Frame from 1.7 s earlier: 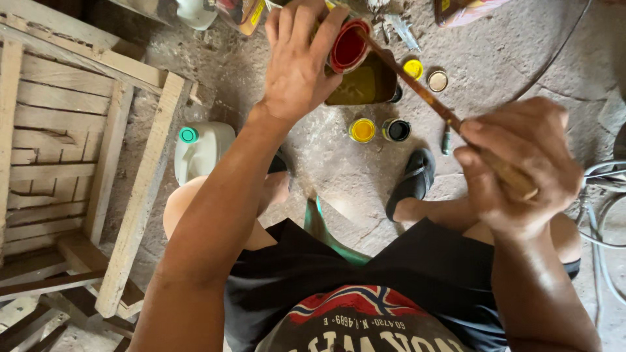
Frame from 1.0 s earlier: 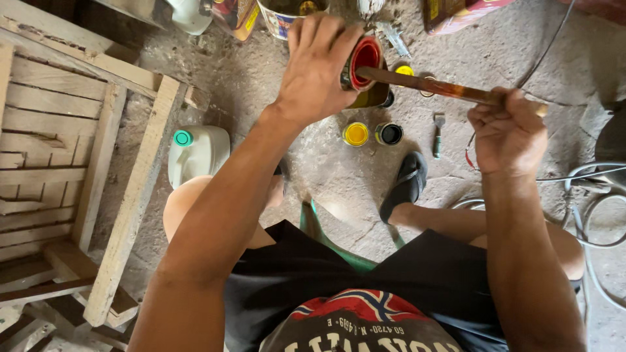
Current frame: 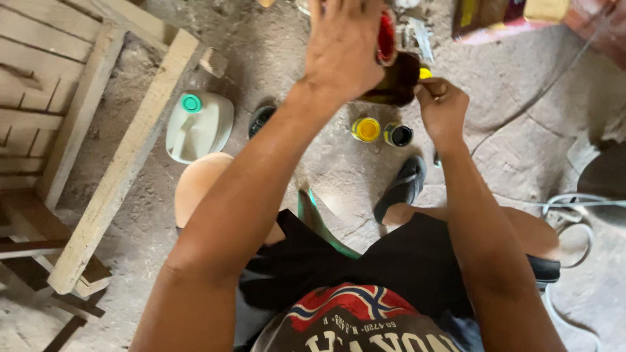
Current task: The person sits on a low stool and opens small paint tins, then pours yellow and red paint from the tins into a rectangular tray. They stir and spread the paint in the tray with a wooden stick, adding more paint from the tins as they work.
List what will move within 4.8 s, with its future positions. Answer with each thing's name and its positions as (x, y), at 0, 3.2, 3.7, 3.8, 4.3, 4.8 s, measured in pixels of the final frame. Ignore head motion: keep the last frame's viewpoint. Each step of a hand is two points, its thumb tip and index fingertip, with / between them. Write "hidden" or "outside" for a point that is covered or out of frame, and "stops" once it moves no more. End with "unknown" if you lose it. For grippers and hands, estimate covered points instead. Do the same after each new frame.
small red paint tin: (379, 38) hidden (396, 29) (401, 31) (388, 30) (403, 51)
wooden stirring stick: (421, 86) (409, 97) (448, 102) (445, 111) (538, 131) (496, 124)
right hand: (421, 88)/(422, 83) (405, 94)/(407, 86) (451, 108)/(460, 98) (452, 113)/(463, 104) (587, 173)/(584, 166) (519, 159)/(525, 153)

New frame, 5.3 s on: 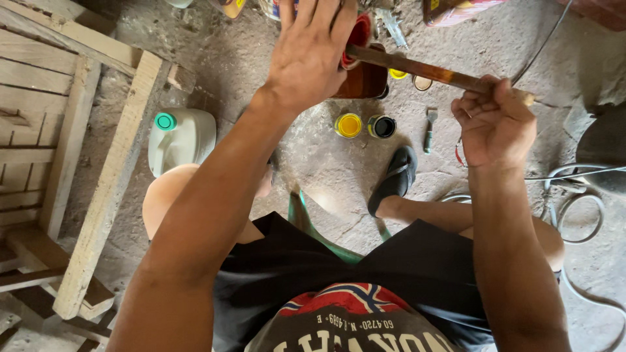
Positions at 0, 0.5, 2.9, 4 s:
small red paint tin: (355, 40) (344, 47) (348, 19) (376, 77)
wooden stirring stick: (438, 74) (448, 67) (397, 80) (447, 139)
left hand: (342, 57)/outside (332, 67)/(337, 16) (342, 40)/outside (375, 103)/(372, 55)
right hand: (510, 84)/(493, 85) (543, 78)/(517, 81) (387, 71)/(392, 64) (473, 136)/(481, 127)

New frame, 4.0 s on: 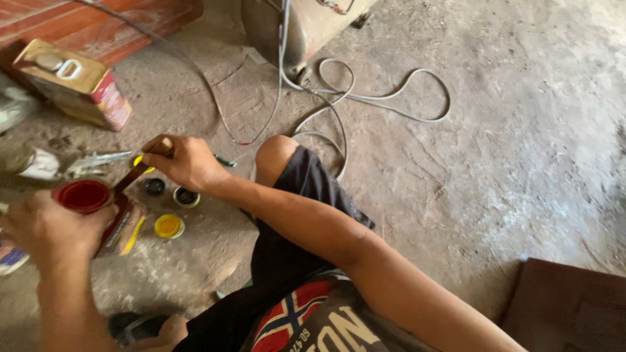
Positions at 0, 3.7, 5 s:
small red paint tin: (84, 200) (4, 233) (34, 221)
wooden stirring stick: (137, 171) (84, 179) (73, 177)
left hand: (113, 206)/(57, 199) (22, 246)/outside (50, 236)/outside
right hand: (137, 155)/(140, 145) (95, 169)/(87, 164) (96, 170)/(91, 166)

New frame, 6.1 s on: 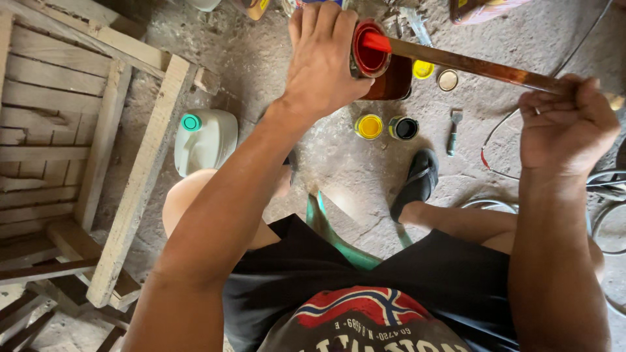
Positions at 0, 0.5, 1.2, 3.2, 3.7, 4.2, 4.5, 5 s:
small red paint tin: (367, 49) (349, 58) (347, 39) (359, 43) stops
wooden stirring stick: (487, 69) (443, 69) (409, 76) (413, 80) stops
left hand: (366, 75)/(356, 19) (342, 68)/(336, 32) (333, 51)/outside (342, 56)/(341, 18) unknown
right hand: (591, 92)/(568, 100) (489, 65)/(494, 66) (398, 75)/(400, 68) (403, 79)/(406, 71) (403, 78)/(407, 70) (402, 79)/(406, 71) (401, 80)/(404, 72) (406, 77)/(408, 71)

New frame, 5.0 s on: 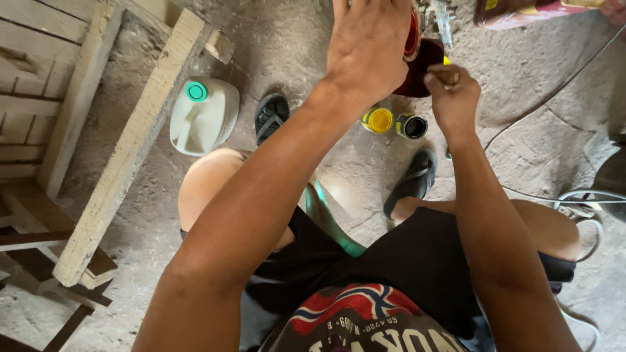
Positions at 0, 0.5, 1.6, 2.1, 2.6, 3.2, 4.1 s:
small red paint tin: (411, 34) (412, 35) (412, 36) (412, 36) (413, 38) (387, 33) (360, 156)
wooden stirring stick: (442, 76) (438, 79) (438, 82) (434, 80) (439, 79) (508, 67) (549, 87)
left hand: (388, 46)/(400, 7) (386, 48)/(400, 9) (390, 48)/(403, 11) (391, 50)/(403, 16) (391, 49)/(402, 20) (388, 56)/(384, 15) (356, 170)/(367, 133)
right hand: (433, 76)/(436, 70) (428, 77)/(433, 70) (425, 81)/(429, 71) (422, 81)/(426, 72) (427, 79)/(430, 70) (558, 77)/(560, 65) (561, 98)/(573, 88)

